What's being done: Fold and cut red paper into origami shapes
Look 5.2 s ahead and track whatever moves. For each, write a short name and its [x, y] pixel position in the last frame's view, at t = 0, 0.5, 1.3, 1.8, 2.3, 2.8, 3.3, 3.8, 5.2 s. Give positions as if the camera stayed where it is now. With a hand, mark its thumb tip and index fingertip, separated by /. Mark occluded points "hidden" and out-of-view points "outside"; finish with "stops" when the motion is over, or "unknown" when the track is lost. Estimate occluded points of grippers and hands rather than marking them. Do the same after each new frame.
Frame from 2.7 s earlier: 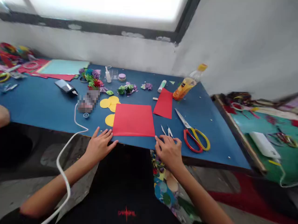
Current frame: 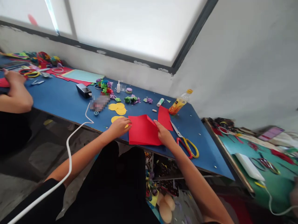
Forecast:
large red paper sheet: [144, 131] [138, 132] [136, 133] [136, 134] [136, 134] [136, 133] [136, 134] [138, 136] [139, 137]
left hand: [132, 127]/[132, 126] [129, 127]/[130, 123] [128, 127]/[129, 121] [129, 130]/[128, 122] [129, 130]/[128, 122] [130, 131]/[131, 121] [130, 132]/[131, 121] [130, 132]/[131, 121] [132, 135]/[131, 122]
right hand: [158, 131]/[152, 120] [151, 141]/[139, 136] [145, 146]/[135, 142] [144, 147]/[135, 142] [141, 148]/[135, 142] [141, 148]/[135, 142] [140, 148]/[134, 143] [149, 145]/[145, 136] [151, 151]/[156, 142]

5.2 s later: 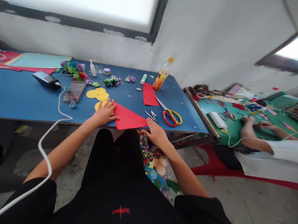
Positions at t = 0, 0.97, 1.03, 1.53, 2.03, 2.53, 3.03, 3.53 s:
large red paper sheet: [128, 119] [130, 132] [126, 131] [121, 121] [124, 97] [121, 104] [118, 103] [123, 100]
left hand: [120, 119]/[117, 106] [109, 103]/[113, 104] [108, 103]/[110, 104] [105, 107]/[105, 105] [95, 93]/[97, 94] [99, 96]/[105, 96] [60, 72]/[51, 53] [115, 86]/[112, 69]
right hand: [142, 128]/[145, 119] [169, 124]/[141, 113] unknown

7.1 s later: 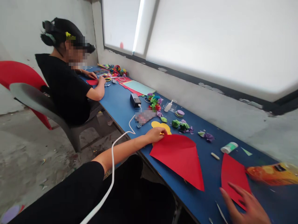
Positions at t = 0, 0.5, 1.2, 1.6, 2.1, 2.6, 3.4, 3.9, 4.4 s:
large red paper sheet: [180, 157] [177, 156] [177, 163] [180, 165] [182, 166] [182, 161] [182, 153] [188, 150] [183, 147]
left hand: [163, 136]/[167, 135] [164, 133]/[165, 131] [170, 142]/[170, 138] [166, 141]/[171, 141] [167, 141]/[170, 143] [166, 138]/[169, 140] [169, 135]/[171, 132] unknown

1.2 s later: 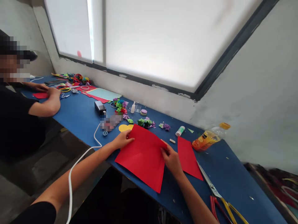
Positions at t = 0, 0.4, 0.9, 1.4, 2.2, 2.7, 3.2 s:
large red paper sheet: [143, 156] [146, 157] [148, 157] [147, 153] [146, 146] [150, 141] [146, 140]
left hand: [135, 139]/[135, 135] [131, 139]/[136, 138] [133, 139]/[136, 140] [131, 136]/[134, 137] [133, 133]/[135, 130] unknown
right hand: [161, 147]/[159, 139] [161, 146]/[160, 143] [158, 147]/[160, 145] [159, 147]/[161, 143] [158, 147]/[159, 143] [160, 146]/[163, 144] unknown

